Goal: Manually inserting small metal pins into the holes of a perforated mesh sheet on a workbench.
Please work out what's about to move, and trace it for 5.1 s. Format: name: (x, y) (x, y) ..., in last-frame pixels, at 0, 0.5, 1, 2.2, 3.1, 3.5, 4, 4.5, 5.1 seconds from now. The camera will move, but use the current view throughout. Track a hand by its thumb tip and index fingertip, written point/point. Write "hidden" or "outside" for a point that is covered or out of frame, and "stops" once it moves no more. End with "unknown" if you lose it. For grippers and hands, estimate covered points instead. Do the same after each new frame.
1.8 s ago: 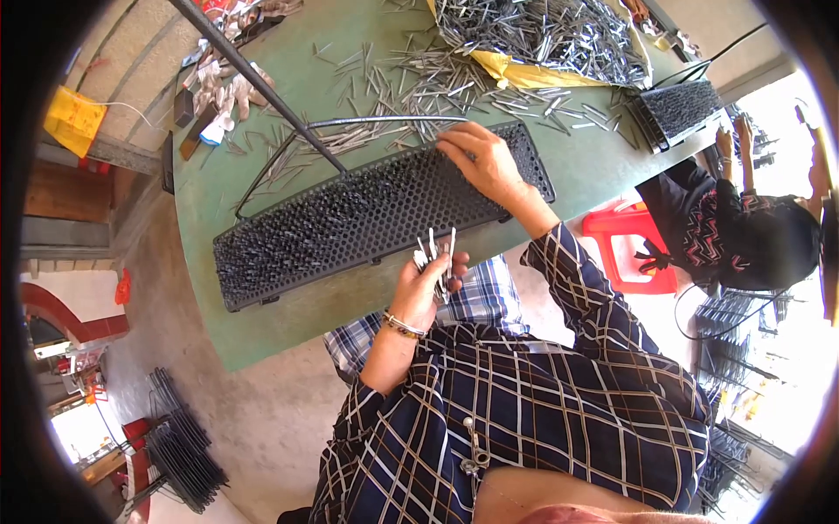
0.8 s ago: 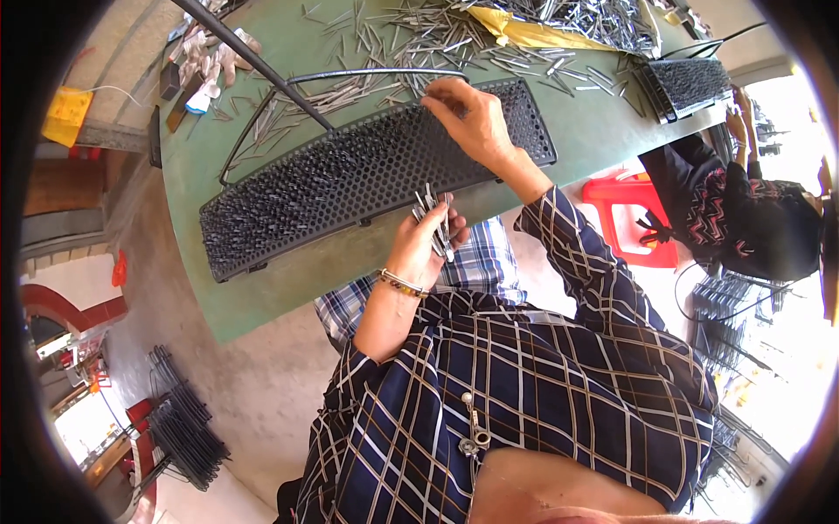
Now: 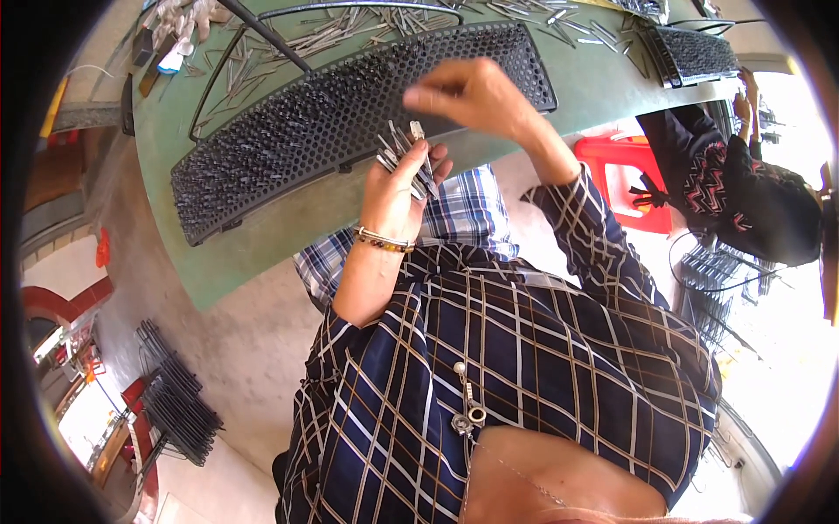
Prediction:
bunch of small metal pins: (408, 161) (422, 168) (425, 174) (422, 173) (412, 164) (405, 166) (412, 171) stops
left hand: (421, 144)/(421, 139) (426, 144)/(435, 141) (432, 153)/(442, 150) (429, 155)/(440, 146) (423, 150)/(438, 140) (419, 151)/(430, 141) (422, 151)/(436, 143) (424, 155)/(438, 147) (433, 161)/(443, 153)
right hand: (419, 88)/(428, 80) (445, 35)/(441, 29) (430, 35)/(426, 25) (427, 53)/(422, 41) (411, 123)/(413, 126) (414, 35)/(413, 30) (411, 50)/(410, 40) (410, 54)/(412, 45) (405, 59)/(399, 50)

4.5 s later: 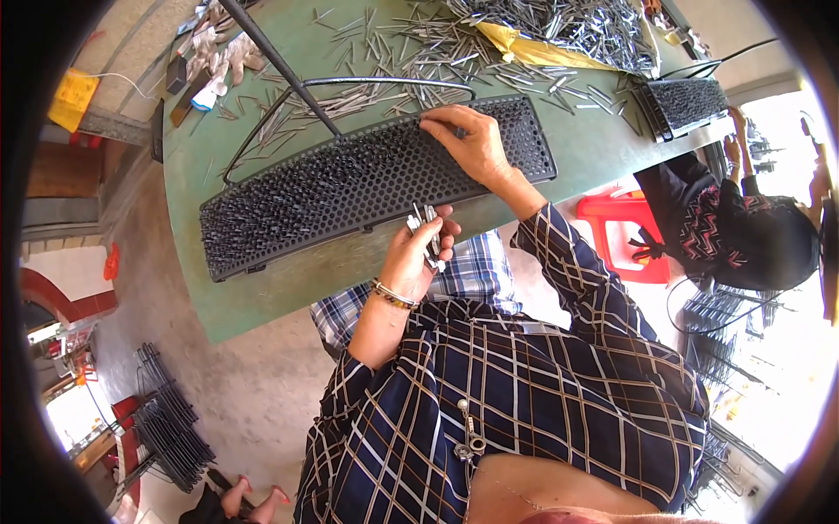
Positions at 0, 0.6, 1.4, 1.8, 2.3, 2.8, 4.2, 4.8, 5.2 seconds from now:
bunch of small metal pins: (427, 234) (431, 235) (421, 226) (417, 222) (412, 221) (419, 224) (413, 222) (411, 228) (411, 229)
left hand: (438, 219)/(450, 212) (446, 225)/(454, 217) (428, 214)/(443, 213) (429, 211)/(439, 207) (424, 210)/(435, 204) (432, 216)/(443, 213) (423, 213)/(436, 203) (423, 216)/(435, 207) unknown
right hand: (428, 126)/(430, 117) (424, 131)/(419, 121) (424, 201)/(427, 194) (430, 189)/(431, 188) (439, 147)/(435, 146) (425, 120)/(423, 112) (416, 180)/(419, 170) (417, 132)/(412, 121) (411, 134)/(406, 122)

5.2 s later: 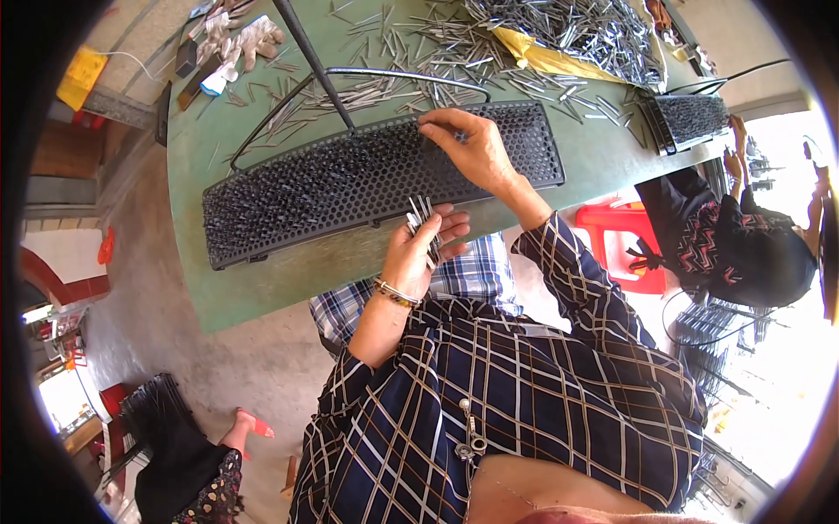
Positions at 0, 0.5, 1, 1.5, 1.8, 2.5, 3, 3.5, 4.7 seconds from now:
right hand: (428, 131)/(424, 120) (432, 133)/(428, 119) (438, 140)/(433, 128) (440, 140)/(435, 129) (437, 144)/(430, 133) (430, 150)/(423, 136) (424, 185)/(423, 176) (420, 141)/(417, 135) (384, 165)/(380, 154)

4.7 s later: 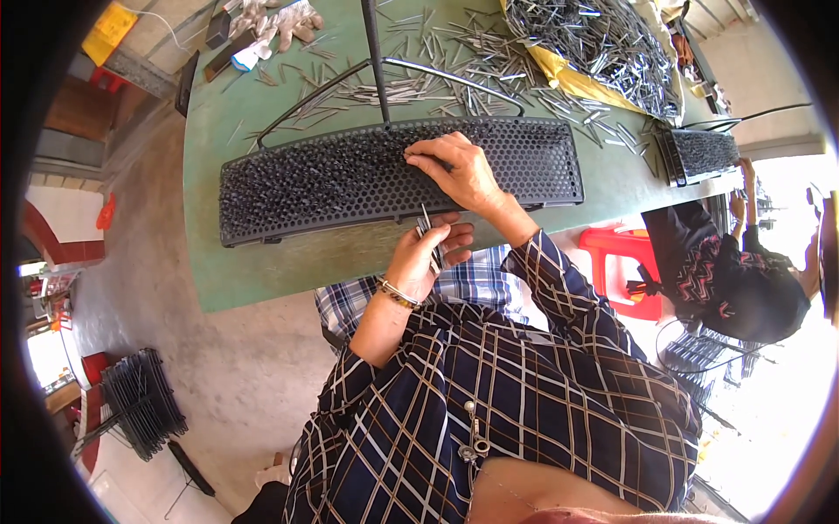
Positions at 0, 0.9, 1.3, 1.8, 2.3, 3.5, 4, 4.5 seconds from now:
left hand: (446, 226)/(458, 217) (443, 227)/(459, 220) (441, 226)/(458, 218) (440, 226)/(455, 218) (434, 226)/(450, 220) (430, 233)/(445, 226) (430, 233)/(444, 226) (425, 228)/(440, 220)
right hand: (415, 163)/(412, 152) (419, 170)/(412, 158) (426, 168)/(406, 156) (421, 175)/(403, 161) (409, 168)/(401, 158) (387, 161)/(386, 151) (382, 173)/(379, 163) (385, 178)/(382, 167)

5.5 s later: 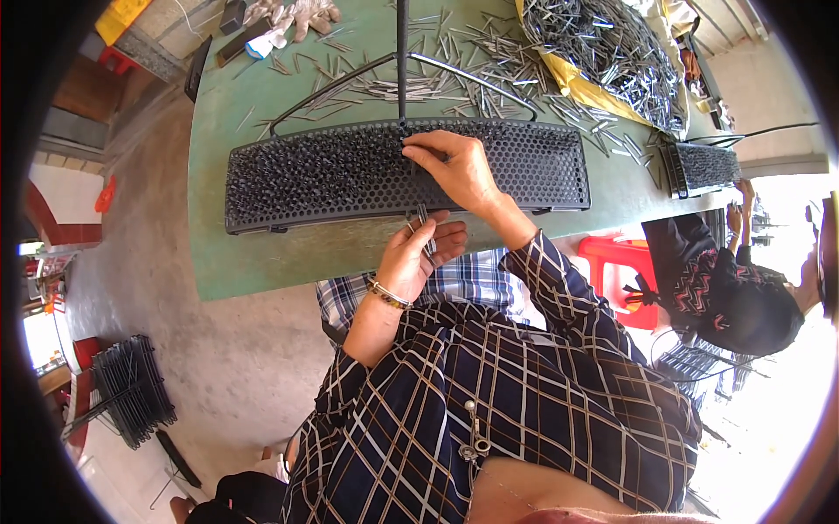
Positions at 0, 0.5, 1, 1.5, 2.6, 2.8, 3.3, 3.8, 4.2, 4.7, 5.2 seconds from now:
bunch of small metal pins: (423, 232) (424, 228) (424, 225) (426, 227) (394, 214) (397, 214) (410, 228) (410, 228) (410, 226) (418, 229) (426, 236)
left hand: (431, 220)/(447, 214) (427, 222)/(443, 216) (427, 220)/(442, 212) (426, 212)/(441, 205) (419, 202)/(417, 200) (421, 203)/(417, 202) (433, 221)/(432, 212) (432, 224)/(432, 213) (432, 225)/(432, 214) (441, 232)/(444, 225) (432, 233)/(449, 222)
right hand: (413, 154)/(412, 143) (409, 168)/(409, 154) (416, 173)/(412, 162) (425, 202)/(424, 194) (430, 176)/(429, 170) (432, 180)/(431, 173) (432, 156)/(432, 145) (431, 161)/(428, 148) (432, 165)/(431, 154) (427, 175)/(426, 165) (436, 167)/(436, 156)

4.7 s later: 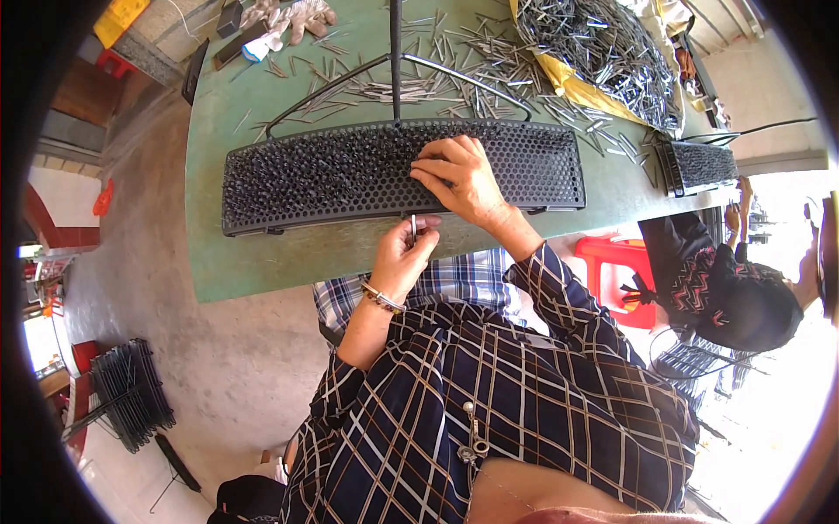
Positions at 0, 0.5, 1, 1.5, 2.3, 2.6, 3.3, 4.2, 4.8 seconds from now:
bunch of small metal pins: (414, 229) (422, 237) (417, 227) (395, 193) hidden hidden hidden hidden hidden
left hand: (437, 232)/(441, 225) (428, 233)/(445, 222) (426, 236)/(443, 221) (404, 234)/(417, 217) (402, 237)/(409, 223) (400, 238)/(408, 224) (508, 67)/(489, 45) (488, 61)/(474, 52) (495, 85)/(474, 57)
right hand: (422, 175)/(422, 165) (432, 167)/(432, 156) (437, 172)/(434, 162) (394, 184)/(392, 172) (387, 179)/(388, 168) (407, 179)/(405, 164) (598, 168)/(600, 163) (498, 83)/(498, 82) (578, 131)/(577, 125)

